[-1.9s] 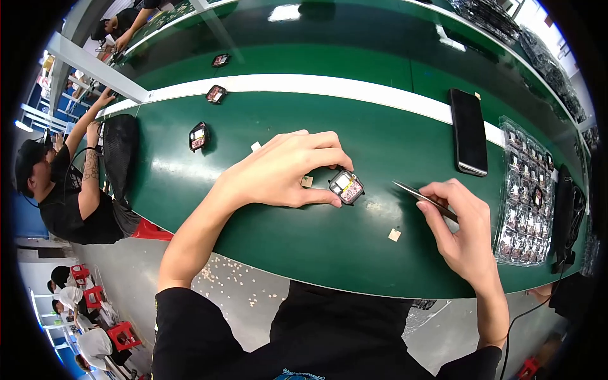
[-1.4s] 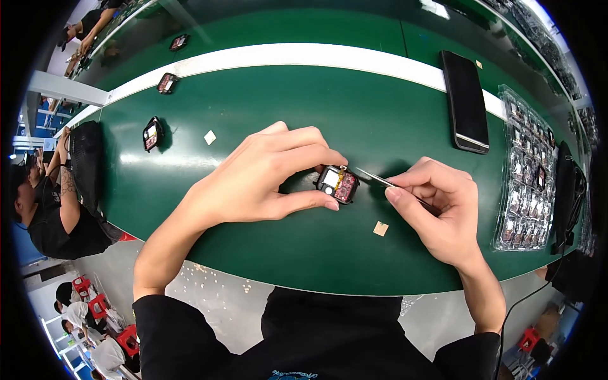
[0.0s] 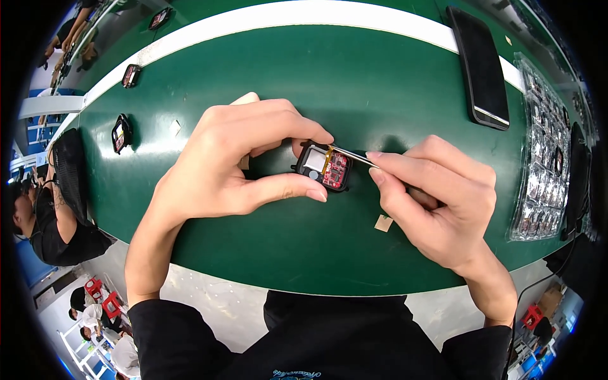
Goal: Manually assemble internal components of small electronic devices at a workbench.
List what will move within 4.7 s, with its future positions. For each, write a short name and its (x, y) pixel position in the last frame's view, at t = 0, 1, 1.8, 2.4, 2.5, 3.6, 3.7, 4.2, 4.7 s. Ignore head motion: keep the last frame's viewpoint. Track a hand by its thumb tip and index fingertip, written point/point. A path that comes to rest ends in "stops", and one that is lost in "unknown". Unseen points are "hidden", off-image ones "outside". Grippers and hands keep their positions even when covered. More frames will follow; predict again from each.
metal tweezers: (371, 163) (387, 178) (366, 173) (383, 184) (384, 183) (378, 172) (411, 178) (575, 140) (584, 136)
open black smartwatch case with red circuit board: (324, 166) (322, 177) (322, 175) (320, 174) (320, 173) (347, 176) (376, 176) (564, 136) hidden
open black smartwatch case with red circuit board: hidden hidden hidden hidden hidden outside outside outside (382, 156)
left hand: (311, 200)/(320, 136) (308, 211)/(319, 152) (309, 211)/(320, 149) (307, 207)/(320, 149) (308, 207)/(321, 148) (306, 195)/(341, 127) (294, 138)/(312, 88) outside (336, 159)/(379, 115)
right hand: (386, 174)/(379, 156) (386, 176)/(373, 163) (383, 177)/(370, 169) (379, 186)/(377, 175) (380, 187)/(378, 174) (351, 198)/(369, 159) (372, 203)/(400, 159) (566, 135)/(569, 138) (581, 144)/(574, 131)

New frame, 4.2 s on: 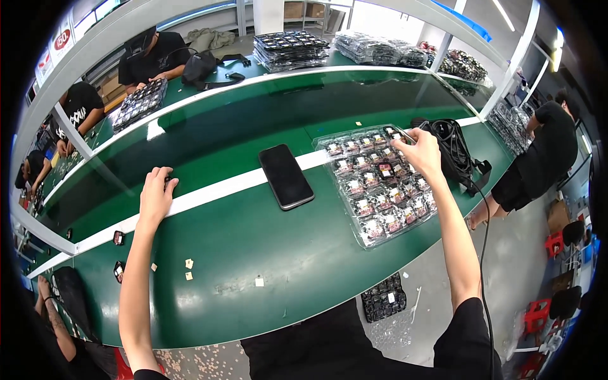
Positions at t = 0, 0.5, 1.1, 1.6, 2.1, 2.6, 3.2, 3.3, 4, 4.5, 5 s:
metal tweezers: (406, 135) (383, 134) (267, 232) (269, 244) (266, 252) (264, 251) (254, 250) (257, 250) (263, 252) stops
open black smartwatch case with red circuit board: (168, 180) (223, 248) (217, 247) (219, 244) (224, 252) stops
left hand: (175, 180)/(170, 172) (230, 264)/(236, 235) (235, 272)/(223, 230) (231, 270)/(223, 241) (237, 279)/(236, 249) (238, 279)/(235, 247) (236, 277)/(232, 248) stops
right hand: (394, 142)/(405, 138) (383, 142)/(378, 140) (261, 237)/(254, 227) (265, 246)/(260, 240) (264, 254)/(259, 250) (261, 253)/(257, 250) (259, 252)/(248, 245) (259, 253)/(249, 246) (260, 254)/(253, 251) stops

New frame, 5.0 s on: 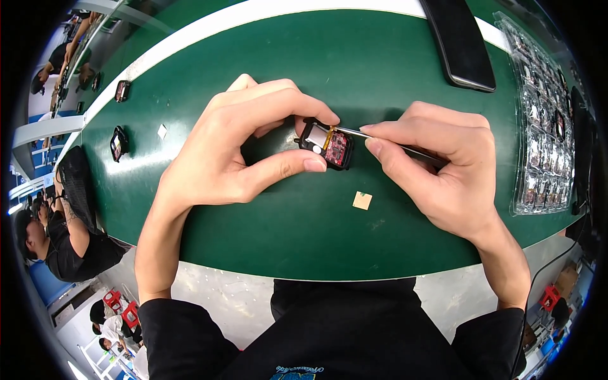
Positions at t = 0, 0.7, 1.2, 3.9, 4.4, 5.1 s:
metal tweezers: (389, 143) (391, 146) (390, 147) hidden (572, 146) (392, 126)
open black smartwatch case with red circuit board: (325, 143) (324, 148) (324, 148) (546, 128) hidden hidden
open black smartwatch case with red circuit board: (123, 90) (123, 90) (123, 90) (133, 84) (298, 122) (296, 115)
left hand: (313, 177)/(322, 121) (312, 172)/(322, 125) (313, 175)/(321, 126) (144, 82)/(139, 66) (288, 151)/(314, 95) (290, 145)/(296, 91)
right hand: (379, 146)/(367, 132) (382, 149)/(370, 136) (381, 148)/(369, 137) (539, 146)/(554, 124) (567, 134)/(570, 132) (377, 131)/(370, 110)

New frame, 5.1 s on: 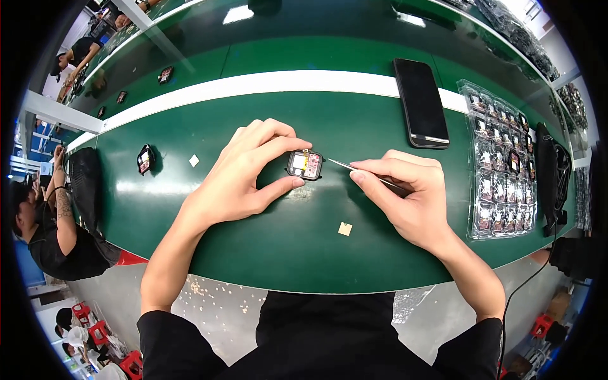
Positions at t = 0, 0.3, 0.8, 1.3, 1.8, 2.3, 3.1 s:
metal tweezers: (369, 175) (370, 183) (363, 193) (364, 191) (351, 184) (359, 190) (360, 194)
open black smartwatch case with red circuit board: (306, 164) (310, 164) (321, 184) (322, 182) (323, 180) (319, 185) (320, 188)
left hand: (295, 187)/(305, 147) (298, 189)/(307, 148) (306, 215)/(318, 171) (306, 215)/(318, 170) (306, 212)/(315, 168) (303, 215)/(312, 171) (301, 214)/(313, 175)
right hand: (358, 178)/(354, 164) (363, 185)/(359, 173) (359, 192)/(352, 182) (358, 193)/(355, 184) (354, 188)/(347, 174) (355, 189)/(351, 186) (356, 193)/(351, 190)

